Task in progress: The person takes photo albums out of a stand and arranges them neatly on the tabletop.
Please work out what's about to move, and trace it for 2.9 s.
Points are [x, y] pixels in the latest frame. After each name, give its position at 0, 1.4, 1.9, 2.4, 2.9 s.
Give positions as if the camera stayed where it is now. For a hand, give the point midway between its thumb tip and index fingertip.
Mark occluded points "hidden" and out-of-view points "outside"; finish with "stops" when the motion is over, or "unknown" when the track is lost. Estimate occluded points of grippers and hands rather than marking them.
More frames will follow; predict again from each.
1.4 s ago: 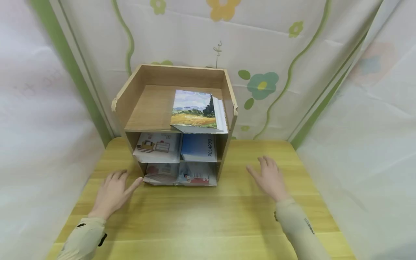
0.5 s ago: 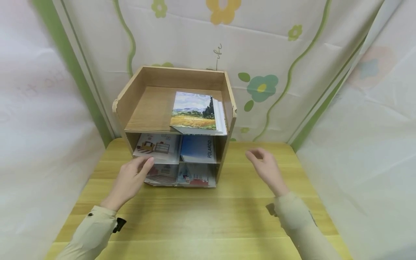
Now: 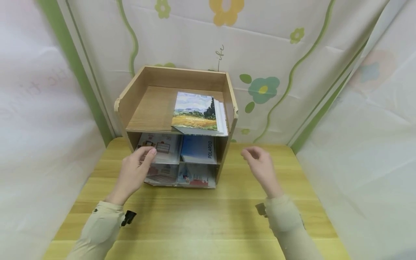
left hand: [153, 150] [171, 133] [177, 130] [180, 129] [180, 128]
right hand: [243, 152] [233, 137] [225, 133] stops

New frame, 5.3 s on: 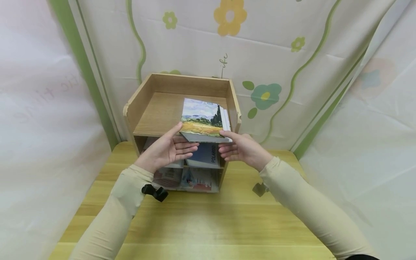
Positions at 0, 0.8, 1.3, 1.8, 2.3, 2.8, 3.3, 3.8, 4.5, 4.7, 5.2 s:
right hand: [219, 139] [221, 138] [224, 140] [225, 140] [226, 140] [224, 141] [227, 142] stops

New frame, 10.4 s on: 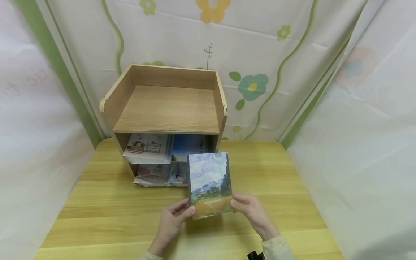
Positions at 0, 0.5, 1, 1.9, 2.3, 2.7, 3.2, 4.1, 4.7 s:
stack of photo albums with wheat-field painting cover: [210, 185] [219, 188] [230, 188] [235, 181] [235, 178] [235, 176] [235, 175] [231, 175] [229, 172]
left hand: [192, 207] [201, 209] [214, 206] [220, 198] [219, 193] [219, 188] [221, 188] [217, 186] unknown
right hand: [230, 203] [239, 207] [248, 206] [253, 202] [252, 200] [250, 196] [250, 193] [247, 188] [245, 186]

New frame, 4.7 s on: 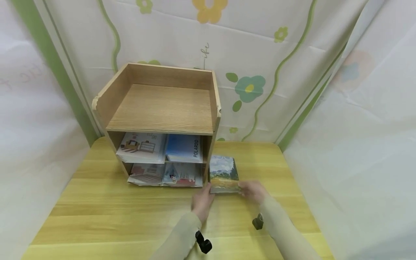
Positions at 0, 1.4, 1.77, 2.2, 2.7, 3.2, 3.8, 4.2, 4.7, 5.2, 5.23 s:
right hand: [239, 188] [235, 183] [234, 184] [234, 184] [234, 183] [234, 181] [234, 181] [236, 180] [240, 180] [229, 179] [228, 179]

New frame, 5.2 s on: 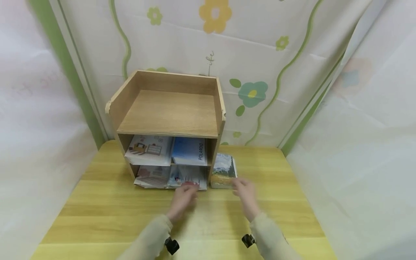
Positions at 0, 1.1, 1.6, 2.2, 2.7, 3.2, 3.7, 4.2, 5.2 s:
left hand: [196, 190] [177, 184] [165, 179] [151, 173] [135, 167] [127, 164] [128, 159] [130, 159] [132, 161]
right hand: [232, 181] [215, 186] [203, 182] [190, 175] [177, 169] [166, 165] [163, 163] stops

